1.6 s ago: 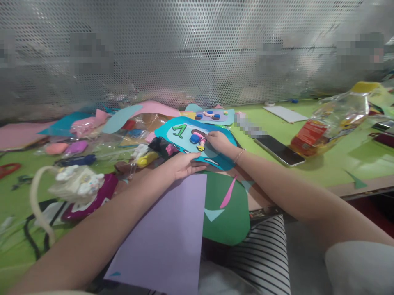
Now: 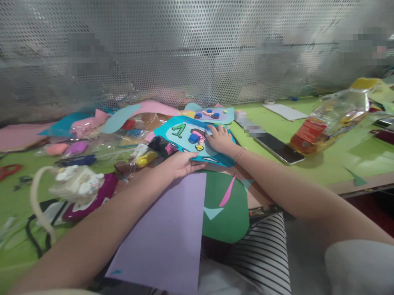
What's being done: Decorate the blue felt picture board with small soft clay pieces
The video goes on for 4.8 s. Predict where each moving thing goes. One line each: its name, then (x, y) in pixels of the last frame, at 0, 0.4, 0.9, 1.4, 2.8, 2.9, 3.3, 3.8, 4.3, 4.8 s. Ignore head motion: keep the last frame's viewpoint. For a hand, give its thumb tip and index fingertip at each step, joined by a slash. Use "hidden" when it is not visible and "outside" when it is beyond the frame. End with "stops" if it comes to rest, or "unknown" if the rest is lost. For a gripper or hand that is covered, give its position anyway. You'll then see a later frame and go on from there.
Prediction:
blue felt picture board: (195, 141) (195, 141) (195, 141) (204, 141) (197, 174) stops
pink clay lump in plastic wrap: (171, 148) (171, 148) (171, 148) hidden (179, 137) (182, 136) (186, 141) (187, 143) (188, 145) (186, 142)
left hand: (200, 154)/(203, 151) (200, 154)/(203, 150) (200, 155)/(203, 151) (192, 156)/(196, 148) (183, 144)/(177, 135) (183, 142)/(180, 134) (191, 146)/(188, 134) (194, 147)/(189, 140) (197, 151)/(191, 140) (194, 146)/(189, 138)
right hand: (206, 135)/(208, 126) (205, 135)/(208, 128) (204, 135)/(208, 127) (224, 119)/(217, 113) (202, 142)/(195, 138) (200, 142)/(191, 136) (197, 140)/(193, 140) (195, 142)/(193, 144) (196, 143)/(195, 146) (199, 141)/(199, 143)

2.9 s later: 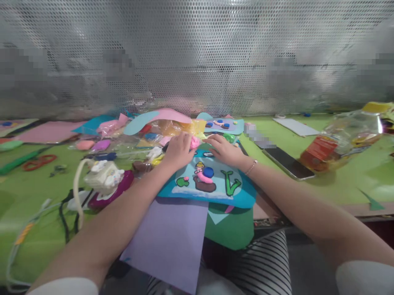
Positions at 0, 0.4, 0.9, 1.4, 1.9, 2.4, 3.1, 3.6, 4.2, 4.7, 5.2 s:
pink clay lump in plastic wrap: (195, 143) (198, 148) (199, 149) (201, 151) (199, 148) (200, 151) (198, 148) (194, 146) (196, 148) (200, 149) (202, 151)
left hand: (195, 148)/(192, 140) (202, 152)/(200, 141) (204, 154)/(200, 147) (207, 157)/(202, 147) (205, 153)/(200, 145) (207, 156)/(203, 149) (205, 153)/(201, 147) (200, 149)/(195, 145) (201, 152)/(195, 148) (208, 152)/(202, 152) (210, 152)/(205, 153)
right hand: (210, 149)/(203, 143) (209, 147)/(204, 147) (206, 149)/(204, 151) (207, 150)/(206, 152) (210, 148)/(210, 150) (208, 151)/(207, 152) (210, 145)/(207, 146) (206, 149)/(215, 157) (205, 152)/(204, 150) (207, 147)/(203, 144) (206, 153)/(199, 145)

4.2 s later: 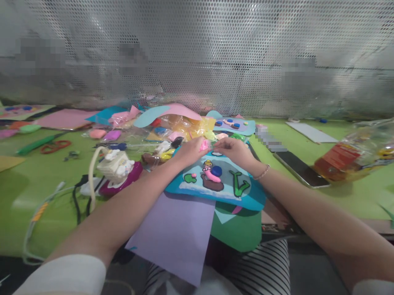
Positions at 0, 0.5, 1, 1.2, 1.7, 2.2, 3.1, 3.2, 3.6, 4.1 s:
pink clay lump in plastic wrap: (205, 145) (210, 146) (213, 149) (213, 150) (210, 146) (206, 142) (199, 145) stops
left hand: (210, 150)/(204, 146) (218, 150)/(212, 150) (222, 150)/(215, 151) (221, 148)/(217, 151) (217, 142)/(215, 150) (216, 147)/(209, 145) (199, 150)/(197, 141) stops
right hand: (215, 150)/(215, 148) (219, 145)/(214, 141) (218, 151)/(211, 142) (217, 149)/(210, 142) (221, 141)/(210, 132) (225, 149)/(207, 147) (206, 187)/(199, 187) (207, 186)/(200, 186) (205, 184)/(205, 185) (204, 182)/(195, 180)

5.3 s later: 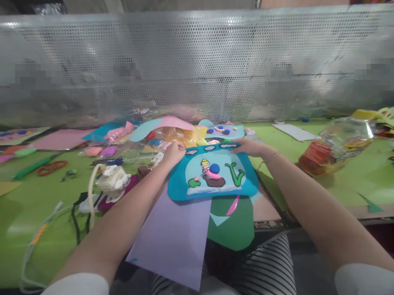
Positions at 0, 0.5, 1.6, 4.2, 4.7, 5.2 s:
blue felt picture board: (212, 171) (216, 144) (209, 126) (199, 140) (213, 173) (213, 173)
left hand: (184, 152)/(183, 149) (193, 150)/(191, 146) (192, 148)/(188, 148) (207, 156)/(207, 156) (230, 197)/(241, 212) (220, 237)/(221, 197)
right hand: (229, 154)/(226, 149) (241, 130)/(244, 128) (233, 131)/(231, 129) unknown

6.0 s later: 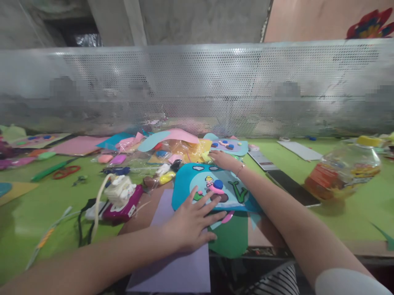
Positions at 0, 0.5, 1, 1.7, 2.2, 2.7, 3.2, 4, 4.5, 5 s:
blue felt picture board: (215, 188) (215, 188) (215, 190) (214, 201) stops
pale yellow clay lump in plastic wrap: (206, 157) (206, 157) (200, 160) (191, 166) (192, 169) (189, 169) stops
left hand: (219, 239)/(229, 215) (211, 213)/(222, 203) (211, 194)/(207, 191) (196, 169)/(193, 162) (198, 171)/(194, 170) (192, 166)/(191, 167) (193, 167)/(192, 166) (194, 168)/(193, 169) (191, 165)/(189, 166) (192, 166)/(191, 167)
right hand: (215, 161)/(208, 156) (216, 161)/(209, 156) (210, 166)/(207, 163) (196, 163)/(195, 165) (194, 170)/(191, 172) (194, 163)/(192, 164) (192, 165)/(195, 169) (194, 165)/(193, 168) (208, 139)/(206, 141) (207, 153)/(205, 156)

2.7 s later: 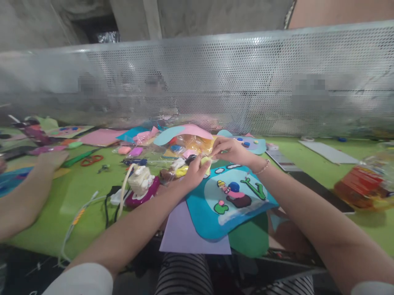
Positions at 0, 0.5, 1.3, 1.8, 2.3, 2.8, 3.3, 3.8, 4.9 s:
right hand: (212, 157)/(211, 158) (211, 159)/(213, 163) (212, 159)/(212, 162) (229, 133)/(227, 135) (227, 147)/(224, 151) (218, 154)/(212, 153) (212, 159)/(208, 161) (213, 146)/(212, 148) (224, 141)/(220, 145)

